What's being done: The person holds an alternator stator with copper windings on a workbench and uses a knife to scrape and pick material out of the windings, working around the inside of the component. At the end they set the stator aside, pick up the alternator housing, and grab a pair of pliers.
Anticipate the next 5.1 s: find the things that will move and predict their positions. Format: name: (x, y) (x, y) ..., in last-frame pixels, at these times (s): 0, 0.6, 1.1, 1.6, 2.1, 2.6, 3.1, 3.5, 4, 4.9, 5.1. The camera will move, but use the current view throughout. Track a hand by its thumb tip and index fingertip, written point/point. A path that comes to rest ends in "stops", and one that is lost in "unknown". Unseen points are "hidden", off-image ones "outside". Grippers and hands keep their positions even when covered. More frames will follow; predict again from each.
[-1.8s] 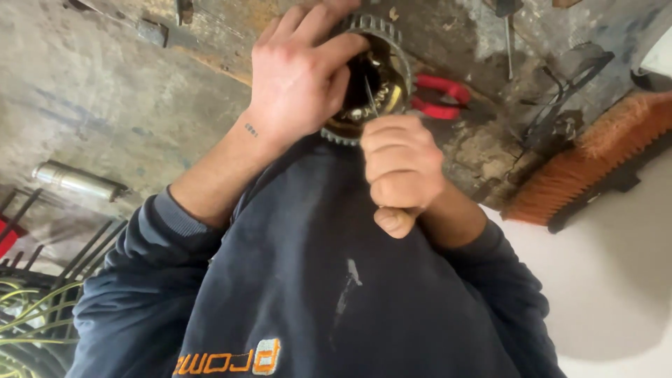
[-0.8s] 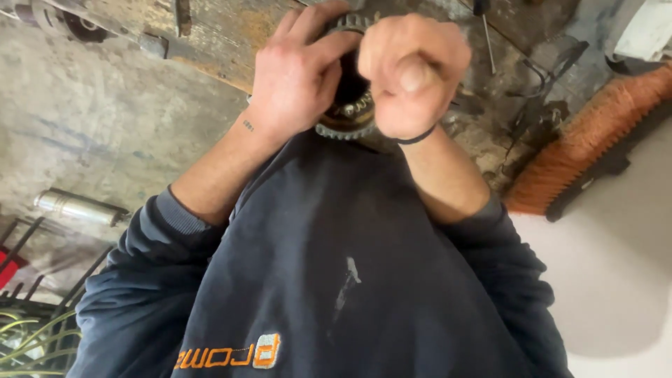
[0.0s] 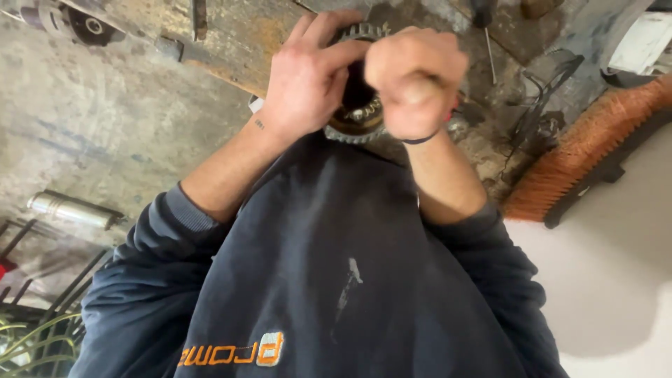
ribbed metal alternator stator: (357, 84) (348, 83) (353, 87) (372, 77) (390, 87) (392, 91) (380, 114) (382, 125) (392, 126) (405, 138) (407, 136)
black-handled knife: (396, 62) (389, 49) (430, 36) (502, 150) (497, 164) (486, 188) (430, 200) (416, 203) (438, 203) (425, 209) (426, 208)
left hand: (336, 68)/(367, 47) (330, 58)/(349, 11) (334, 64)/(348, 42) (350, 133)/(351, 99) (347, 117)/(340, 105) (378, 41)/outside (396, 89)/(404, 58) (394, 132)/(408, 94) (412, 148)/(422, 106) (426, 145)/(421, 115) (427, 148)/(421, 115)
right hand: (398, 74)/(394, 85) (422, 13)/(410, 50) outside (632, 136)/(565, 154) (590, 196)/(537, 196) (543, 261)/(507, 243) (460, 285)/(428, 260) (437, 285)/(417, 262) (470, 297)/(437, 269) (420, 325)/(411, 269) (425, 330)/(415, 270)

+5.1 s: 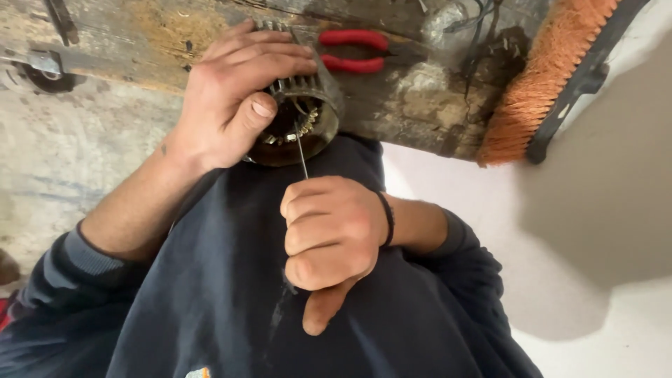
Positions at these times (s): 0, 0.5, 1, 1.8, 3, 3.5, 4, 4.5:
ribbed metal alternator stator: (288, 101) (290, 97) (286, 105) (287, 106) (273, 111) (283, 107) (290, 109) (288, 105)
black-handled knife: (308, 184) (303, 171) (313, 180) (298, 176) (358, 204) (391, 175) (351, 170) (303, 179)
left hand: (272, 109)/(301, 71) (280, 131)/(311, 78) (262, 95)/(309, 80) (267, 90)/(304, 80) (246, 77)/(293, 69) (252, 63)/(290, 59) (278, 70)/(302, 54) (278, 67)/(298, 47)
right hand: (310, 340)/(308, 264) (299, 299)/(301, 233) (320, 320)/(313, 250) (301, 316)/(291, 240) (430, 279)/(389, 242) (413, 219)/(409, 180) (346, 203)/(370, 172) (299, 196)/(309, 190)

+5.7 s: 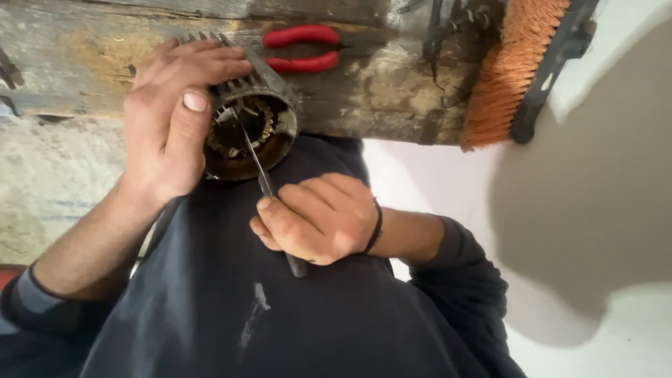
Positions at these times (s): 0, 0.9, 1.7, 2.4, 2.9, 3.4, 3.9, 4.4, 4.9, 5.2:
ribbed metal alternator stator: (244, 116) (239, 120) (225, 116) (218, 116) (231, 122) (219, 110) (218, 119) (233, 112) (255, 99) (247, 93)
black-handled knife: (266, 187) (321, 181) (292, 195) (312, 202) (303, 192) (317, 163) (315, 158) (312, 150) (314, 152) (290, 155)
small wooden wedge strip: hidden hidden hidden hidden (218, 148) (163, 119) hidden hidden hidden hidden
left hand: (199, 93)/(238, 70) (200, 90)/(239, 71) (150, 52)/(213, 49) (205, 111)/(199, 76) (205, 106)/(200, 98) (158, 111)/(156, 111) (169, 116)/(151, 71) (234, 182)/(205, 102) (269, 170)/(216, 111) (276, 172)/(250, 124)
right hand: (262, 209)/(268, 201) (321, 199)/(334, 188) (299, 217)/(308, 199) (329, 250)/(339, 202) (312, 219)/(324, 189) (334, 199)/(346, 166) (333, 198)/(343, 162) (331, 183)/(340, 159) (333, 192)/(342, 162) (296, 203)/(309, 179)

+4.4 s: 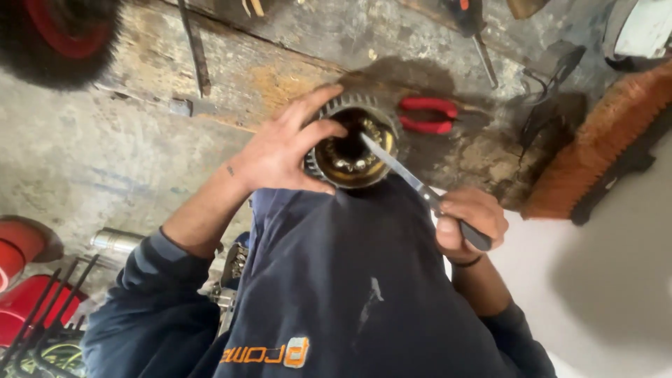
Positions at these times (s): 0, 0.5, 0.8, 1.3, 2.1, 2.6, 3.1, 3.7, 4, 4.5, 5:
ribbed metal alternator stator: (352, 141) (374, 136) (365, 129) (370, 129) (368, 134) stops
black-handled knife: (425, 191) (426, 193) (406, 190) (389, 189) (390, 192) (399, 194) (398, 188) (404, 171) (397, 187) (392, 176) (397, 188)
left hand: (333, 197)/(341, 128) (371, 195)/(347, 138) (371, 197)/(377, 156) (365, 190)/(360, 168) stops
right hand: (439, 220)/(446, 204) (440, 228)/(445, 206) (403, 229)/(417, 212) (384, 223)/(389, 215) (387, 220)/(387, 215) (390, 220)/(396, 212) (391, 210)/(400, 201) (400, 186)/(410, 170) (391, 208)/(399, 201) (386, 192)/(394, 179) (390, 209)/(400, 198)

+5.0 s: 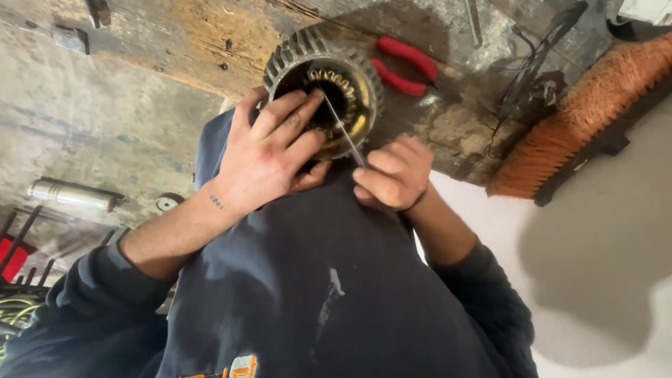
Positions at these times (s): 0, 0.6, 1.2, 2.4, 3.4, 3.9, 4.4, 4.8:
black-handled knife: (358, 158) (349, 159) (346, 159) (355, 134) (350, 119) (342, 138) (372, 163) (369, 155)
left hand: (322, 159)/(315, 136) (323, 160)/(313, 136) (323, 160)/(313, 137) (323, 159)/(314, 136) (329, 161)/(319, 131) (327, 160)/(319, 130) (329, 157)/(335, 118) (337, 160)/(355, 115)
right hand: (350, 183)/(361, 171) (333, 177)/(347, 166) (335, 179)/(346, 167) (343, 148)/(354, 136) (332, 127)/(339, 121) (328, 143)/(332, 137) (371, 191)/(385, 178) (385, 186)/(396, 173)

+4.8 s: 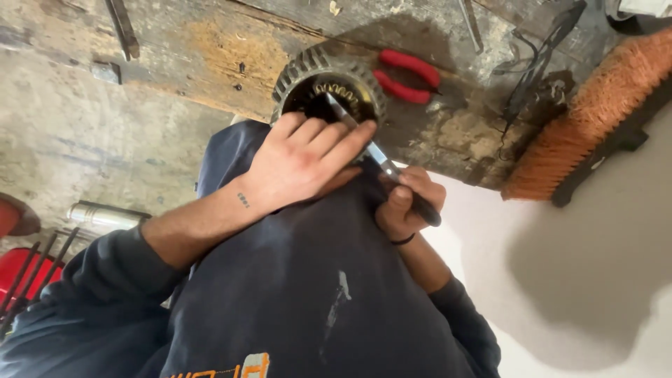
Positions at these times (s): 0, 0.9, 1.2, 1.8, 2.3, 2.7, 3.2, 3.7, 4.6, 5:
ribbed metal alternator stator: (329, 103) (333, 115) (340, 112) (362, 113) (386, 132) (382, 132) (376, 132) (373, 137) (376, 130) (381, 134)
black-handled knife: (384, 163) (367, 176) (355, 181) (372, 194) (395, 198) (401, 199) (389, 197) (386, 205) (391, 199) (386, 202)
left hand: (354, 167)/(370, 121) (353, 175)/(353, 136) (353, 177)/(351, 140) (347, 171)/(355, 151) (356, 139)/(374, 106) (355, 138)/(372, 108) (352, 133)/(368, 109) (355, 135)/(361, 116) (374, 184)/(390, 169) (383, 179)/(387, 168)
right hand: (401, 192)/(412, 180) (376, 199)/(383, 192) (348, 207)/(361, 200) (359, 209)/(377, 203) (388, 212)/(403, 208) (397, 214)/(408, 208) (382, 212)/(396, 207) (375, 218)/(391, 213) (380, 222)/(396, 211) (373, 223)/(384, 214)

